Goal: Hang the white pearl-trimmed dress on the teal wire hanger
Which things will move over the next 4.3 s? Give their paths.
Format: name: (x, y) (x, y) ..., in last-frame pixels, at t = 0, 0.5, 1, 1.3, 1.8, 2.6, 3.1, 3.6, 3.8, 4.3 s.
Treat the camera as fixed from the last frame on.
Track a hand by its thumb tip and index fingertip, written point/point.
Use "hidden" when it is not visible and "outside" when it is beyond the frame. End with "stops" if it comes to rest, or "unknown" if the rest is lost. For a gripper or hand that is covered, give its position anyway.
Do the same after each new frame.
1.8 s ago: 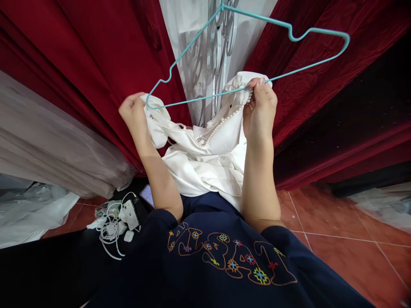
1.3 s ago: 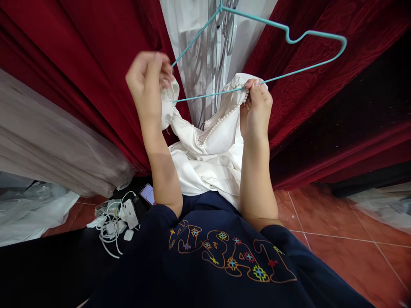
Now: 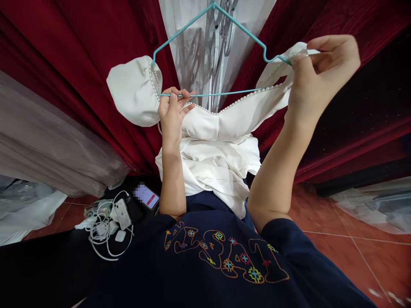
white pearl-trimmed dress: (215, 139) (213, 144) (211, 144) (210, 144) (207, 143) (206, 142) (206, 141) (205, 140) stops
left hand: (176, 90)/(180, 93) (176, 93)/(181, 93) (177, 93)/(182, 94) (180, 90)/(182, 93) (181, 94)/(187, 95) (178, 104)/(182, 111) (153, 103)/(153, 89) (127, 77)/(130, 66) (146, 76)/(144, 77) (137, 99)/(133, 103)
right hand: (301, 60)/(311, 50) (290, 52)/(300, 39) (235, 103)/(232, 104) (226, 104)/(220, 103) (245, 96)/(232, 85) (251, 87)/(233, 91) (252, 85)/(238, 92) (248, 85)/(235, 93) (249, 87)/(238, 92) (251, 87)/(238, 92)

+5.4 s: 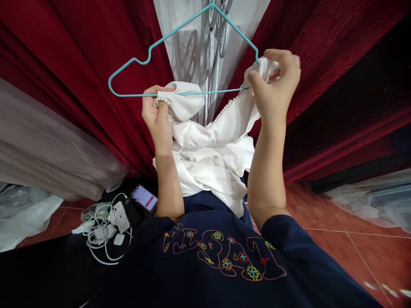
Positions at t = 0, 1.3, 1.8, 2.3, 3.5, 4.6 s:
white pearl-trimmed dress: (209, 148) (202, 158) (201, 153) (202, 155) (210, 142) (208, 149)
left hand: (166, 88)/(162, 92) (164, 116)/(164, 115) unknown

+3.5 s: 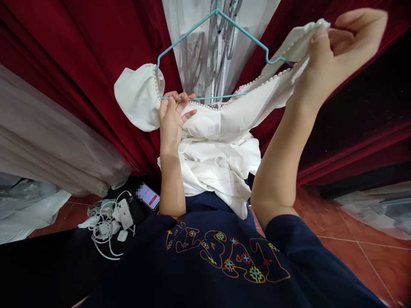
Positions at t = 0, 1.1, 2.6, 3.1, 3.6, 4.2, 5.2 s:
white pearl-trimmed dress: (215, 142) (212, 149) (209, 147) (209, 147) (207, 145) (205, 142) (208, 152)
left hand: (174, 89)/(178, 101) (176, 95)/(179, 101) (179, 97)/(184, 104) (178, 97)/(187, 102) (175, 97)/(157, 87) (132, 94)/(131, 85) (174, 97)/(174, 95)
right hand: (308, 35)/(330, 26) (265, 94)/(263, 97) (249, 93)/(238, 98) (250, 96)/(231, 95) (262, 95)/(232, 94) (257, 91)/(235, 97) (245, 91)/(229, 91)

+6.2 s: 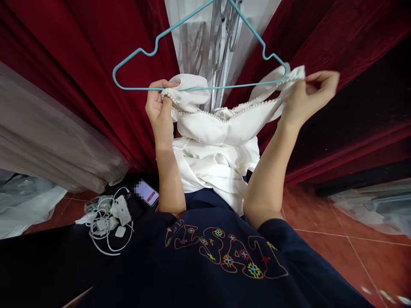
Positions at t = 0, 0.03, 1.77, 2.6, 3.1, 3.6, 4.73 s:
left hand: (170, 88)/(170, 89) (170, 89)/(170, 89) (143, 29)/(164, 59) (180, 82)/(184, 91) (179, 87)/(182, 92) stops

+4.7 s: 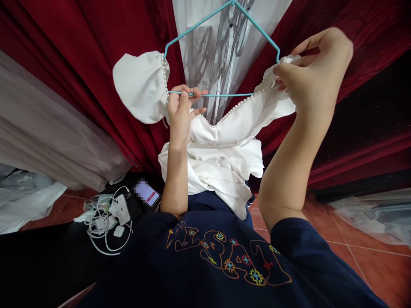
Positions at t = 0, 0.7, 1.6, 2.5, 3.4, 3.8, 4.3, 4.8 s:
white pearl-trimmed dress: (217, 148) (212, 149) (210, 144) (208, 143) (217, 149) (220, 146) (217, 160) (213, 159)
left hand: (186, 89)/(191, 93) (188, 88)/(191, 92) (179, 92)/(166, 89) (147, 99)/(147, 99) (178, 89)/(180, 88) (178, 89)/(178, 86) (179, 92)/(180, 89) (179, 93)/(180, 89)
right hand: (286, 75)/(294, 60) (223, 111)/(219, 114) (259, 91)/(240, 97) (261, 89)/(243, 97) (277, 84)/(281, 80) (292, 53)/(290, 54) (268, 106)/(270, 101) (254, 90)/(255, 84)

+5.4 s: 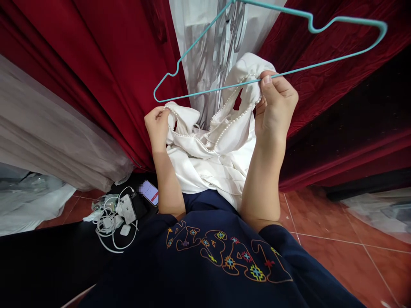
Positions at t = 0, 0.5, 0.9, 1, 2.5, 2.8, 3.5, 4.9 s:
teal wire hanger: (231, 86) (231, 86) (231, 87) (232, 87) (223, 91) stops
white pearl-trimmed dress: (211, 157) (209, 152) (210, 154) (210, 153) (221, 139) (220, 140) (217, 146) (212, 144)
left hand: (169, 108)/(171, 112) (160, 58)/(157, 52) (176, 65)/(188, 83) (195, 84)/(203, 100) (182, 89)/(185, 92) (181, 90)/(184, 93) (182, 91)/(185, 94) (172, 99)/(175, 105)
right hand: (264, 77)/(262, 80) (261, 78)/(257, 86) (256, 81)/(253, 87) (257, 80)/(253, 87) (353, 32)/(370, 33) (345, 32)/(356, 39) (311, 28)/(301, 35) (254, 89)/(235, 95)

